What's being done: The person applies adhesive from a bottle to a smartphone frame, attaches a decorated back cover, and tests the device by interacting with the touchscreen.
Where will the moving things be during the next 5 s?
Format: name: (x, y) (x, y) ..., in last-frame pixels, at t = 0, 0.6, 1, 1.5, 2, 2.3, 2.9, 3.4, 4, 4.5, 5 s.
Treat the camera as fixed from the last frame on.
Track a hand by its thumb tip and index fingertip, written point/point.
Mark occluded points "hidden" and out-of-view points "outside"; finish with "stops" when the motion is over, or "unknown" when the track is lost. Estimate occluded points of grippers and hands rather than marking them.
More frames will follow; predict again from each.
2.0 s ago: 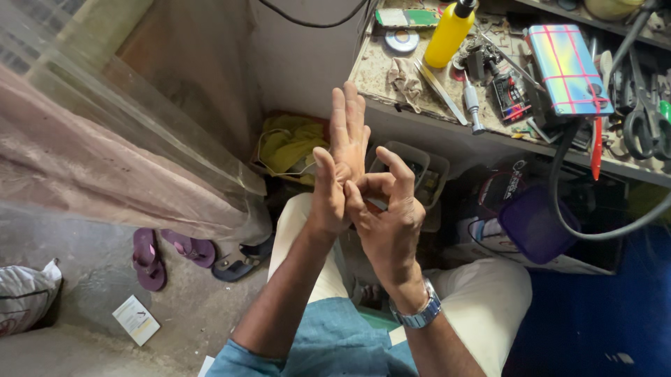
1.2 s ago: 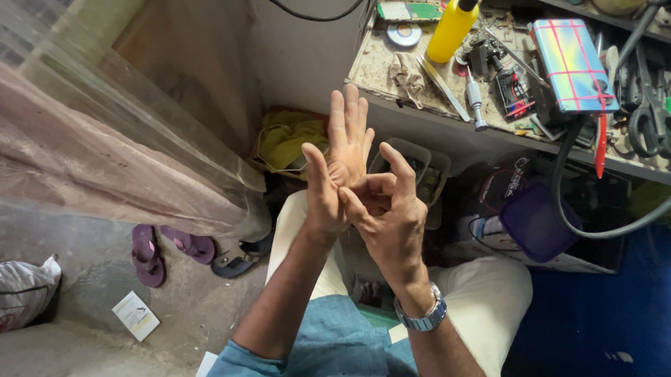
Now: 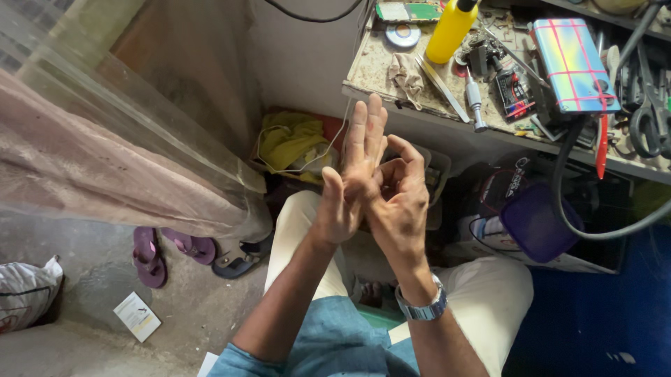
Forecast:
left hand: (321, 174)/(360, 100) (327, 177)/(362, 117) (319, 170)/(360, 103) (308, 86)/(358, 42) (315, 32)/(372, 7) (311, 29)/(373, 4) (310, 30)/(370, 6) (311, 32)/(370, 8) (319, 27)/(378, 9) (393, 47)/(394, 15) (416, 71)/(398, 9)
right hand: (352, 177)/(389, 141) (353, 180)/(387, 132) (352, 195)/(392, 148) (440, 256)/(464, 234) (468, 284)/(477, 271) (469, 284)/(480, 270) (470, 292)/(478, 278) (477, 340)/(483, 323) (424, 294)/(424, 280) (424, 294)/(421, 281) (421, 263)/(419, 252)

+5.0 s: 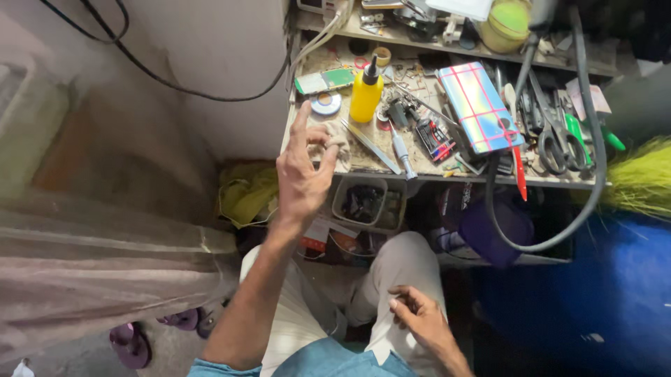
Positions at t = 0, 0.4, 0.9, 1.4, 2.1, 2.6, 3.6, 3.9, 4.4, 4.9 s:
crumpled dirty cloth: (331, 145) (323, 142) (299, 135) (303, 138) (301, 140) (294, 137) stops
small round black camera lens cover: hidden hidden (325, 137) (325, 137) (327, 140) (329, 141) hidden hidden (342, 139) (332, 149)
left hand: (337, 148)/(305, 100) (340, 147)/(304, 95) (289, 126)/(244, 86) (286, 139)/(251, 97) (280, 146)/(244, 105) (272, 177)/(241, 141) (243, 210)/(293, 178) (244, 213)/(292, 177) (297, 211)/(283, 163) (332, 161)/(293, 109)
right hand: (392, 304)/(389, 292) (399, 219)/(400, 202) (385, 164)/(386, 152) (327, 145)/(330, 136) (330, 146)/(334, 136) (330, 147)/(339, 140) (341, 139)/(344, 135) (344, 140)/(340, 130) (348, 140)/(344, 133) (347, 151)/(347, 139)

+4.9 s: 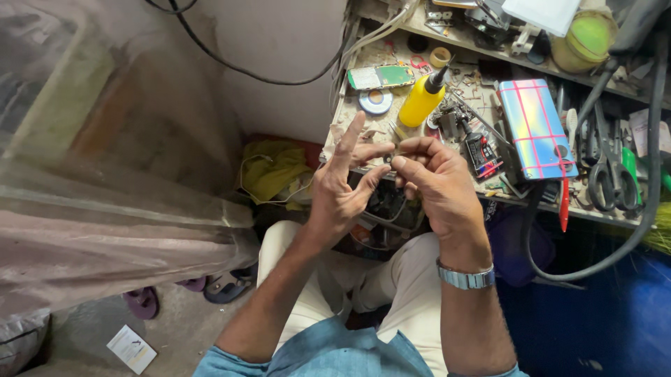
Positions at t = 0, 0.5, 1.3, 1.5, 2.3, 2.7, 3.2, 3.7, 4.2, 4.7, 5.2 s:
red and blue glue tube: (481, 155) (481, 155) (481, 155) (481, 155) (489, 136) (466, 173) (435, 205) (390, 201) (393, 189) (462, 183) (480, 170)
small round black camera lens cover: (389, 159) (389, 163) (398, 171) (400, 167) (386, 166) (383, 166) (382, 162) (398, 155) (415, 147) (434, 137) (473, 162)
left hand: (385, 170)/(356, 112) (387, 174)/(330, 112) (395, 181)/(343, 125) (397, 179)/(339, 125) (384, 176)/(321, 123) (383, 176)/(320, 123) (380, 174)/(317, 125) (381, 146)/(329, 108) (393, 125)/(344, 86) (427, 146)/(355, 81) (459, 175)/(413, 103)
right hand: (398, 160)/(399, 147) (402, 158)/(407, 143) (405, 167)/(411, 145) (422, 165)/(431, 149) (496, 142)/(506, 128) (490, 163)/(482, 149) (436, 213)/(428, 187) (385, 209)/(385, 193) (402, 203)/(402, 168) (455, 186)/(472, 178) (493, 178)/(511, 169)

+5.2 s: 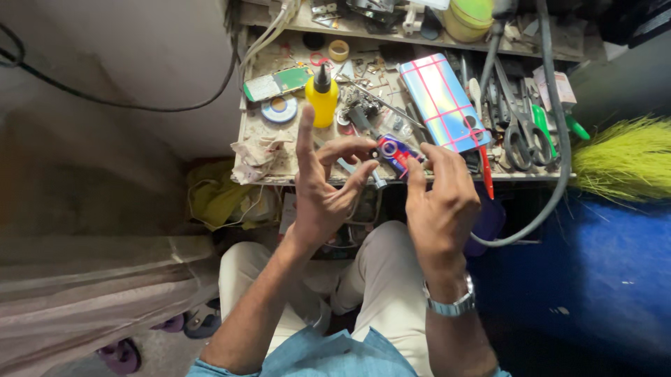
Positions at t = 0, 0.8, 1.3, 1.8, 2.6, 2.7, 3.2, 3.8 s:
blue smartphone with pink rubber bands: (442, 103) (442, 103) (445, 100) (444, 102) (442, 103) (444, 103) (454, 101) (443, 226)
red and blue glue tube: (397, 155) (406, 163) (411, 168) stops
small round black camera lens cover: (374, 154) (484, 135) (477, 130) (474, 134) (470, 137) (472, 138) (481, 136) hidden
left hand: (374, 166)/(303, 108) (454, 170)/(452, 92) (450, 163)/(450, 88) (447, 163)/(446, 88) (441, 165)/(439, 90) (440, 165)/(439, 91) (447, 167)/(444, 91) (443, 219)/(447, 132)
right hand: (408, 161)/(424, 148) (493, 148)/(494, 136) (493, 143)/(486, 127) (482, 140)/(479, 126) (476, 139)/(469, 127) (476, 140)/(468, 128) (488, 136)/(481, 124) (502, 213)/(475, 196)

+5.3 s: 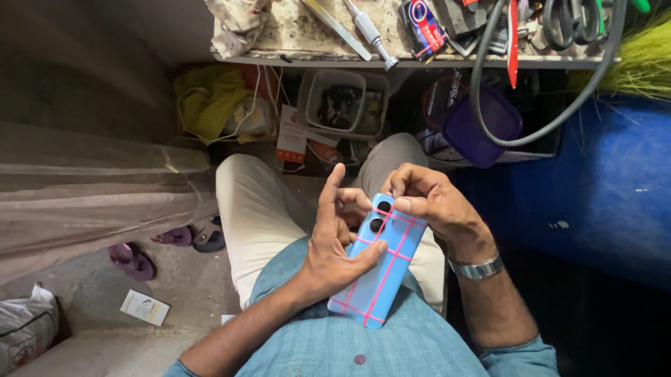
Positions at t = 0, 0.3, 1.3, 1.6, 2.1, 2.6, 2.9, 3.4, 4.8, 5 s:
blue smartphone with pink rubber bands: (379, 261) (377, 262) (377, 265) (375, 262) (367, 262) (363, 260) (360, 262) stops
small round black camera lens cover: (385, 207) (383, 209) (381, 213) (380, 210) (368, 210) (360, 210) (357, 211) (356, 210) stops
left hand: (384, 247)/(336, 168) (381, 245)/(323, 168) (382, 240)/(315, 169) (377, 231)/(313, 166) (364, 215)/(324, 152) (351, 214)/(308, 152) (348, 212)/(309, 159) (349, 210)/(309, 158) (341, 213)/(304, 162) (340, 214)/(304, 163)
right hand: (397, 205)/(399, 198) (395, 207)/(400, 199) (396, 214)/(383, 206) (395, 208)/(380, 192) (381, 207)/(373, 187) (370, 208)/(360, 196) (368, 207)/(355, 197) (369, 206)/(354, 198) (362, 206)/(351, 199) (360, 207)/(351, 199)

